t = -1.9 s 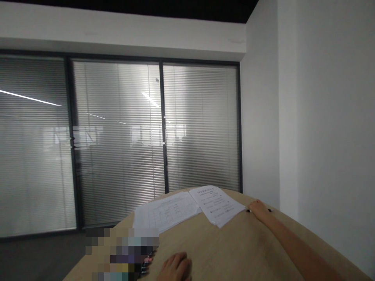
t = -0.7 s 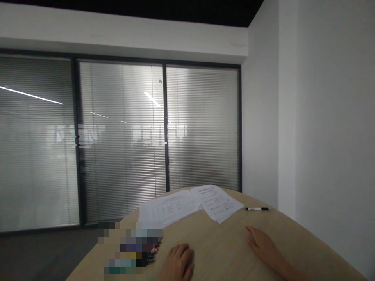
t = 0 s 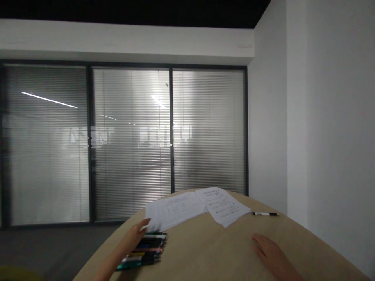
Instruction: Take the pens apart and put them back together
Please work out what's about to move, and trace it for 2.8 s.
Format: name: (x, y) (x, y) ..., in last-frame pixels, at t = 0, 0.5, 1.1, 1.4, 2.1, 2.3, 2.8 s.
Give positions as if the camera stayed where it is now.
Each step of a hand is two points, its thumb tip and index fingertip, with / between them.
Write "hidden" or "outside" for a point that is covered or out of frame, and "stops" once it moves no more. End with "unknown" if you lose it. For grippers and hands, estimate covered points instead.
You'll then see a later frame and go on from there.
white pen barrel with black clip: (141, 259) (141, 259) (141, 259) (141, 259) (138, 258) (138, 259) (158, 237)
left hand: (147, 228)/(151, 223) (133, 237)/(129, 241) (117, 268)/(110, 268) (123, 260)/(114, 259) (122, 263)/(115, 265) (121, 263)/(112, 266) (146, 232)/(138, 234)

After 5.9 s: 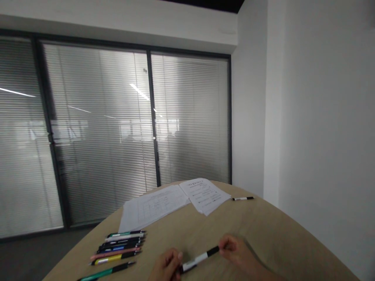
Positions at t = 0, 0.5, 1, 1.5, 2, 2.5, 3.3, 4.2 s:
black pen grip sleeve: (213, 251) (212, 257) (212, 254) (214, 259) (211, 254) (211, 254) (211, 252) (208, 252)
right hand: (220, 252)/(222, 251) (218, 255)/(217, 249) (218, 252)/(220, 252) (219, 247)/(219, 247) (218, 246)/(217, 250) (218, 252)/(217, 250) (218, 252)/(217, 249) (221, 250)/(219, 244)

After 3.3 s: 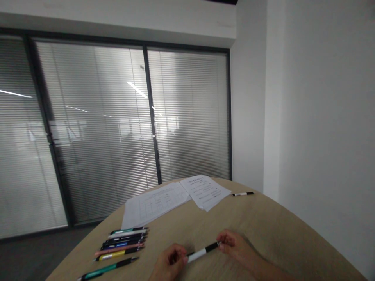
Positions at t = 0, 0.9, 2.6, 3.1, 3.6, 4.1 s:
white pen barrel with black clip: (198, 254) (194, 251) hidden hidden hidden (201, 268)
thin ink refill: hidden (218, 242) (215, 230) (208, 250) (207, 253) (206, 252)
black pen grip sleeve: (212, 247) (209, 246) hidden hidden hidden (216, 260)
left hand: (188, 258)/(185, 259) (185, 249)/(182, 255) unknown
right hand: (218, 246)/(217, 243) (221, 244)/(219, 238) (225, 226)/(224, 233) (220, 243)/(218, 245) (220, 248)/(217, 250) (220, 246)/(218, 249)

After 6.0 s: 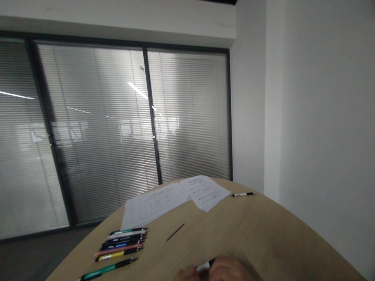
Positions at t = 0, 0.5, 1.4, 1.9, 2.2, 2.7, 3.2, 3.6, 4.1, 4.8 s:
white pen barrel with black clip: (203, 267) (203, 267) (203, 267) (202, 271) (201, 267) (195, 248) (190, 236) (187, 234) stops
black pen grip sleeve: (212, 261) (212, 261) (212, 261) (215, 263) (217, 255) (224, 227) (226, 228) (226, 230) (227, 234) (227, 234)
right hand: outside (221, 246)/(219, 250) (232, 239)/(221, 238) (221, 269)/(215, 262) (222, 256)/(217, 253) (229, 229)/(225, 228) (231, 229)/(229, 230) (226, 240)/(219, 236) unknown

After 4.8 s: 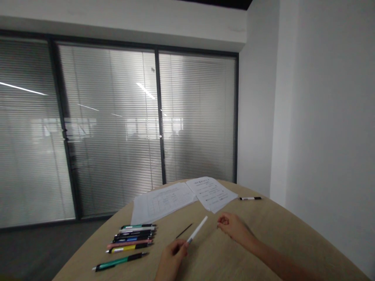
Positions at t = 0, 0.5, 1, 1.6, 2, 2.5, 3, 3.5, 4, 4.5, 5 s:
white pen barrel with black clip: (196, 231) (198, 232) (197, 233) (209, 253) (206, 257) (200, 248) (198, 239) (197, 242) (198, 252) (204, 251) (206, 253)
small pen spring: (217, 227) (214, 223) (209, 224) stops
small white pen plunger: hidden hidden hidden hidden hidden (219, 260) (219, 258) (220, 257) (225, 250) stops
left hand: (188, 242)/(187, 254) (188, 244)/(188, 255) (189, 244)/(188, 255) (197, 260)/(201, 256) (194, 256)/(197, 250) (191, 241)/(190, 239) (188, 232)/(183, 237) (184, 228)/(180, 244) (187, 238)/(185, 245) (188, 259)/(198, 251) (189, 255)/(195, 254)

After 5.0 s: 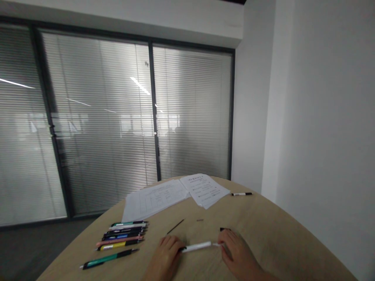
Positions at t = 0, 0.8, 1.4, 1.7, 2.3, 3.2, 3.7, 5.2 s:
white pen barrel with black clip: (196, 247) (200, 250) (199, 249) (192, 237) (173, 224) (176, 224) (178, 225) (192, 236)
thin ink refill: (175, 226) (175, 226) (175, 226) (175, 226) (175, 226) (173, 227) (172, 227) (215, 224)
left hand: (179, 250)/(185, 249) (181, 252)/(187, 252) (182, 252)/(189, 252) (180, 248)/(185, 244) (174, 236)/(175, 235) (172, 240)/(175, 239) (172, 240)/(176, 240) (177, 246)/(182, 242)
right hand: (227, 247)/(219, 248) (223, 247)/(216, 248) (223, 252)/(214, 246) (224, 251)/(215, 246) (223, 252)/(214, 250) (183, 230)/(180, 229) (184, 229)/(180, 228) (223, 220)/(220, 224)

